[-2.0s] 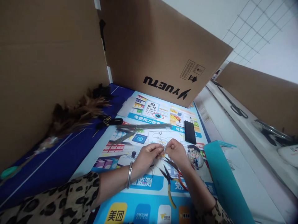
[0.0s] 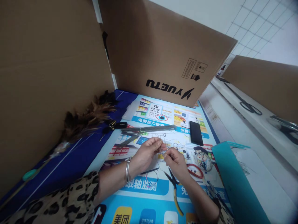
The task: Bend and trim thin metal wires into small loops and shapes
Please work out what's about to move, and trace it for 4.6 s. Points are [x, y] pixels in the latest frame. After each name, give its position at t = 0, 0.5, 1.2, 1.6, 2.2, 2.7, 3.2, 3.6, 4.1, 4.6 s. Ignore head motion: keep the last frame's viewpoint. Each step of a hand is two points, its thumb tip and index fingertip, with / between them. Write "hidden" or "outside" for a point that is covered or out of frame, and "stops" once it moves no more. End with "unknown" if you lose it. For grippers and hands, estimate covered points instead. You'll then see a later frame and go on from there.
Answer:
thin pale wire: [162, 147] [165, 148] [172, 157] [170, 155] [173, 157] [174, 162] [176, 168] [179, 178] [176, 183] [178, 186]
left hand: [162, 142]/[163, 144] [166, 148]/[166, 146] [171, 158]/[172, 162] [169, 154]/[171, 160] [171, 161]/[171, 168] [173, 168]/[176, 172] [176, 174]/[177, 182] [178, 182]/[180, 189] [178, 184]/[176, 196] [177, 189]/[177, 199]
right hand: [165, 155]/[166, 160] [170, 153]/[166, 145] [175, 148]/[175, 152] [174, 149]/[172, 152] [178, 150]/[175, 152] [177, 156]/[178, 160] [179, 164]/[180, 168] [181, 180]/[180, 181] [179, 188]/[178, 188] [180, 190]/[179, 190]

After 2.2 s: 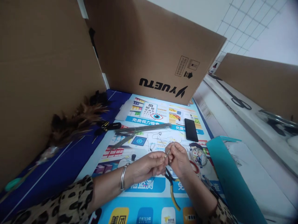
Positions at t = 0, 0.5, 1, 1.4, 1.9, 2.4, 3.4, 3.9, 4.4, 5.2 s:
thin pale wire: [167, 154] [169, 159] [171, 165] [173, 174] [171, 178] [173, 182] [133, 123] [130, 121] [141, 130] [172, 142]
left hand: [166, 157]/[166, 165] [168, 165]/[171, 168] [171, 170]/[172, 178] [173, 177]/[175, 184] [172, 179]/[171, 191] [172, 184]/[173, 194] [129, 114]/[133, 115] [127, 114]/[132, 113] [140, 124]/[145, 124] [171, 142]/[172, 143]
right hand: [172, 146]/[170, 149] [172, 153]/[172, 156] [173, 160]/[175, 164] [175, 176]/[174, 177] [174, 183]/[172, 183] [175, 185]/[173, 185] [162, 140]/[161, 139] [161, 141]/[162, 142] [170, 134]/[169, 131] [177, 143]/[175, 137]

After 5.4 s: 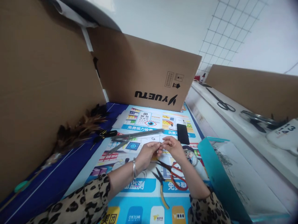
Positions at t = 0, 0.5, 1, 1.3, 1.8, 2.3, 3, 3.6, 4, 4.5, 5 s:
thin pale wire: [162, 143] [155, 143] [158, 145] [161, 146] [161, 145] [162, 146] [159, 144] stops
left hand: [161, 144]/[163, 147] [154, 141]/[156, 143] [157, 143]/[158, 146] [159, 145]/[159, 148] [161, 146]/[160, 152] [160, 146]/[161, 153] [158, 145]/[159, 151] [159, 145]/[158, 152] [159, 146]/[159, 150] [157, 145]/[158, 151] [157, 143]/[157, 150]
right hand: [164, 146]/[164, 140] [162, 145]/[161, 142] [163, 144]/[160, 143] [165, 142]/[164, 144] [164, 142]/[163, 145] [165, 141]/[162, 143] [161, 144]/[161, 146] [161, 144]/[161, 146] [161, 144]/[161, 146] [162, 143]/[161, 145] [162, 143]/[161, 144]

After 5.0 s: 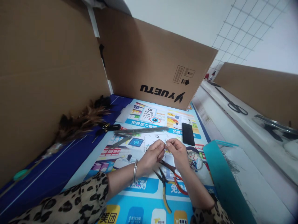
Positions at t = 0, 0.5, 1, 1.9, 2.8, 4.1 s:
thin pale wire: [165, 144] [166, 146] [174, 164] [179, 200] [139, 155] [132, 151]
left hand: [164, 144]/[163, 151] [165, 145]/[163, 153] [175, 165]/[176, 171] [182, 216]/outside [133, 153]/[136, 153] [124, 147]/[129, 145]
right hand: [169, 144]/[168, 144] [169, 144]/[168, 146] [177, 164]/[176, 163] [178, 220]/outside [149, 161]/[151, 161] [146, 160]/[147, 162]

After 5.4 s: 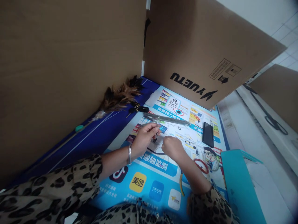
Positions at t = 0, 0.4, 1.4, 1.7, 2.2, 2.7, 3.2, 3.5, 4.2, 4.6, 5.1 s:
thin pale wire: [160, 131] [160, 131] [159, 126] [160, 127] [176, 149] [185, 149] [175, 139] [175, 141] [178, 151] [176, 143] [176, 142]
left hand: [159, 128]/[161, 127] [159, 129]/[161, 128] [160, 125]/[161, 124] [160, 125]/[161, 127] [177, 149]/[176, 155] [187, 150]/[185, 155] [176, 135]/[177, 137] [176, 137]/[177, 139] [181, 152]/[181, 153] [179, 141]/[176, 141] [178, 138]/[176, 139]
right hand: [165, 144]/[165, 143] [167, 144]/[167, 143] [164, 140]/[164, 141] [170, 136]/[169, 136] [178, 148]/[177, 147] [187, 147]/[183, 149] [176, 147]/[173, 148] [177, 146]/[174, 146] [177, 157]/[173, 158] [176, 150]/[172, 152] [177, 149]/[172, 150]

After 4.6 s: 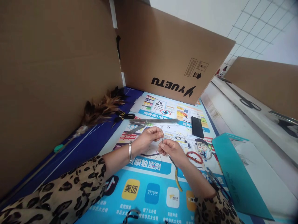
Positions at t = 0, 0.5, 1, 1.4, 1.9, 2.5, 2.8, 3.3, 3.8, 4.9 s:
red-handled scissors: [192, 157] [192, 157] [192, 157] [192, 157] [192, 157] [192, 157] [188, 159] [186, 157] [201, 156] [207, 170]
thin pale wire: [162, 138] [162, 137] [163, 138] [161, 136] [163, 138] [164, 139] [163, 137] [164, 138] [172, 138] [198, 139]
left hand: [164, 135]/[162, 136] [162, 132]/[161, 134] [164, 135]/[163, 137] [162, 132]/[160, 136] [163, 133]/[161, 137] [164, 136]/[162, 136] [163, 135]/[162, 136] [163, 136]/[162, 137] [172, 136]/[170, 138] [198, 137]/[196, 138]
right hand: [163, 144]/[160, 148] [164, 144]/[161, 146] [165, 143]/[163, 147] [163, 144]/[162, 138] [164, 143]/[163, 143] [167, 142]/[166, 142] [192, 157]/[190, 157] [192, 161]/[185, 153] [194, 157]/[196, 150] [200, 166]/[195, 162]

